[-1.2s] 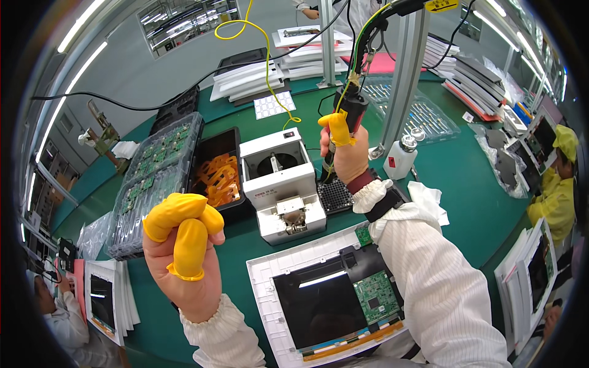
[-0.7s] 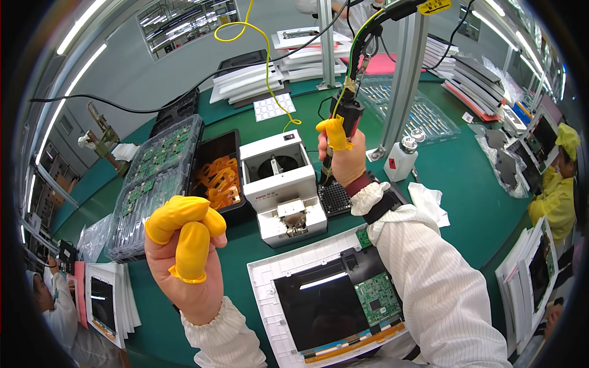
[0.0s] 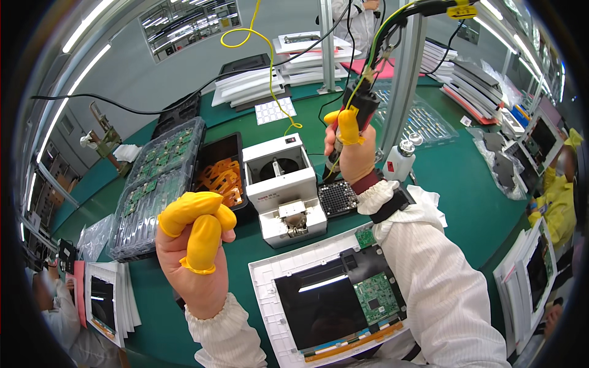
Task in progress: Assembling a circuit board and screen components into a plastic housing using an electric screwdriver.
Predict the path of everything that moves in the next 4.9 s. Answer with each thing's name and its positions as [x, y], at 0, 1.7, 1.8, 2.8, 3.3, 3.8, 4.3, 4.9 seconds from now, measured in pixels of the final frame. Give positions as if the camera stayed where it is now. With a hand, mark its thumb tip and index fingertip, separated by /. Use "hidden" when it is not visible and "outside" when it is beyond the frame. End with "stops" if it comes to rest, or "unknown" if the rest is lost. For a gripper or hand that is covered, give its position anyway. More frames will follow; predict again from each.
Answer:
black and red electric screwdriver: [354, 118] [419, 167] [419, 166] [413, 170] [424, 162] [359, 128] [341, 133] [333, 135]
left hand: [205, 232]/[195, 199] [358, 276]/[355, 252] [358, 276]/[355, 251] [360, 275]/[354, 253] [360, 273]/[356, 254] [363, 276]/[354, 256] [358, 273]/[353, 257] [355, 272]/[354, 258]
right hand: [340, 117]/[330, 120] [401, 173]/[395, 165] [401, 174]/[395, 165] [392, 179]/[391, 177] [414, 164]/[398, 160] [346, 127]/[338, 123] [324, 135]/[322, 132] [317, 141]/[318, 140]

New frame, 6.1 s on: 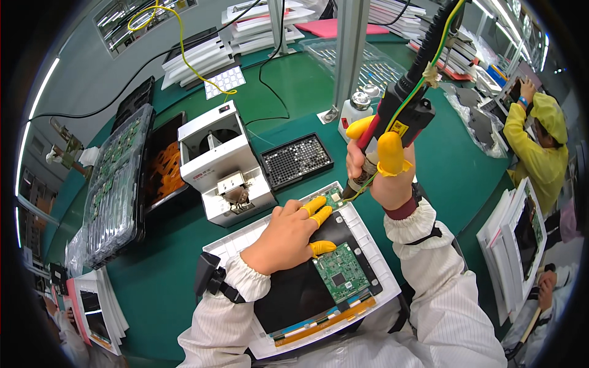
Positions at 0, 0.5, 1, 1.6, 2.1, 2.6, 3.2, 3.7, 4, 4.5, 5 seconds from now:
black and red electric screwdriver: [389, 132] [385, 134] [380, 134] [379, 137] [383, 145] [378, 141] [383, 142] [386, 144] [382, 133] [300, 77] [291, 84]
right hand: [396, 132]/[355, 129] [386, 136]/[352, 132] [357, 144]/[350, 135] [352, 152]/[345, 142] [374, 154]/[346, 149] [408, 146]/[343, 139] [397, 153]/[349, 140] [371, 158]/[353, 145] [399, 130]/[346, 128] [287, 74]/[277, 77] [275, 81]/[270, 85]

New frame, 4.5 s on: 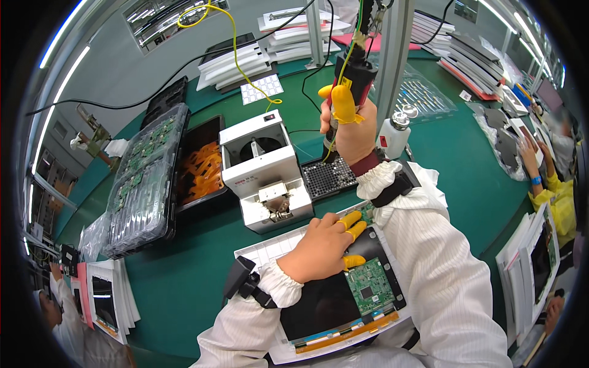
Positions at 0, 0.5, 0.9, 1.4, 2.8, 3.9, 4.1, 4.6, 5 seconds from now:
black and red electric screwdriver: [349, 95] [337, 100] [334, 102] [340, 97] [381, 147] stops
right hand: [338, 91]/[324, 92] [323, 96]/[316, 99] [320, 100]/[314, 102] [323, 97]/[317, 97] [367, 151]/[350, 148] [363, 154]/[347, 148] [368, 155]/[346, 150] [366, 155]/[345, 149] [357, 158]/[346, 151]

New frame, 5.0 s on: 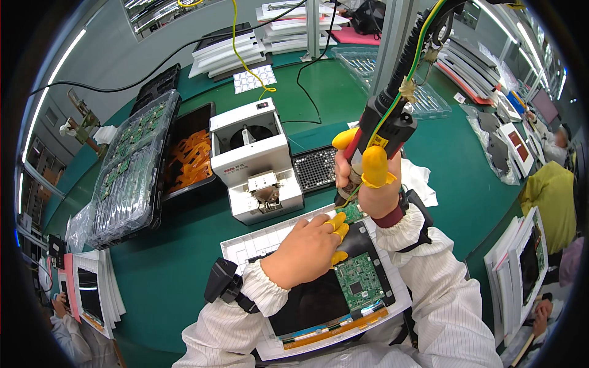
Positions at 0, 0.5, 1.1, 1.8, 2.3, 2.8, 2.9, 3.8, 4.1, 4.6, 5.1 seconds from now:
black and red electric screwdriver: [375, 141] [374, 143] [373, 143] [375, 145] [372, 140] [373, 140] [372, 140] [404, 116] [374, 86] [341, 88] [336, 91]
right hand: [354, 149]/[341, 142] [368, 149]/[340, 142] [349, 153]/[339, 145] [348, 154]/[341, 152] [346, 152]/[339, 147] [361, 149]/[340, 147] [360, 147]/[338, 145] [420, 122]/[363, 113] [371, 77]/[348, 76] [333, 84]/[319, 86] [324, 89]/[315, 92]

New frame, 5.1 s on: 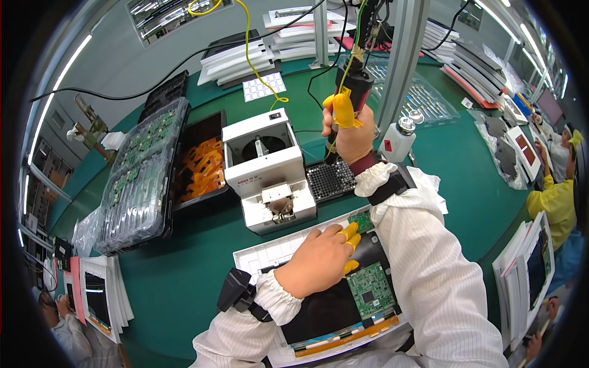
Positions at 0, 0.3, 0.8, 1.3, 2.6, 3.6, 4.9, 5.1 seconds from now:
black and red electric screwdriver: [348, 101] [360, 94] [436, 173] [417, 175] [400, 186] [396, 182] [449, 157] [452, 154]
left hand: [353, 265]/[344, 252] [351, 266]/[344, 251] [349, 271]/[349, 242] [338, 270]/[341, 248] [341, 265]/[337, 252] [340, 266]/[334, 253] [331, 270]/[326, 242] [324, 270]/[315, 244]
right hand: [336, 99]/[327, 102] [353, 92]/[334, 93] [452, 181]/[394, 159] [404, 178]/[381, 172] [367, 200]/[363, 187] [364, 199]/[364, 188] [450, 163]/[427, 146] [452, 162]/[429, 143]

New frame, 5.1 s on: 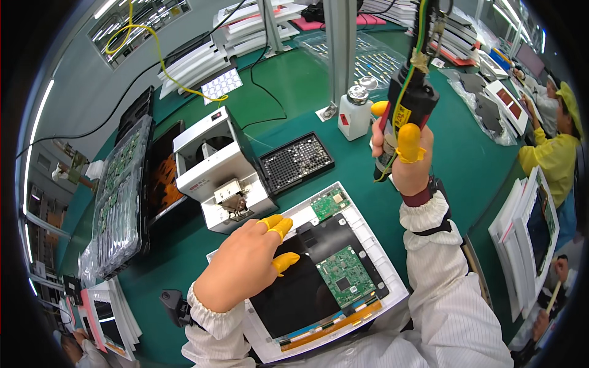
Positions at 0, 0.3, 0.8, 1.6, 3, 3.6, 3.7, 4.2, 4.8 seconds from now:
black and red electric screwdriver: [405, 116] [393, 89] [267, 102] [276, 97] [380, 101] [352, 134] [344, 146] [319, 162] [307, 175]
left hand: [289, 261]/[277, 236] [290, 270]/[275, 244] [298, 289]/[290, 269] [296, 287]/[291, 269] [298, 221]/[290, 204] [285, 230]/[284, 224] [281, 247]/[279, 236] [297, 279]/[295, 267] [298, 279]/[295, 266]
right hand: [402, 124]/[378, 109] [377, 87]/[356, 77] [251, 108]/[248, 108] [253, 108]/[247, 110] [426, 89]/[337, 84] [399, 139]/[301, 127] [364, 148]/[297, 143] [301, 181]/[280, 170] [306, 179]/[267, 188]

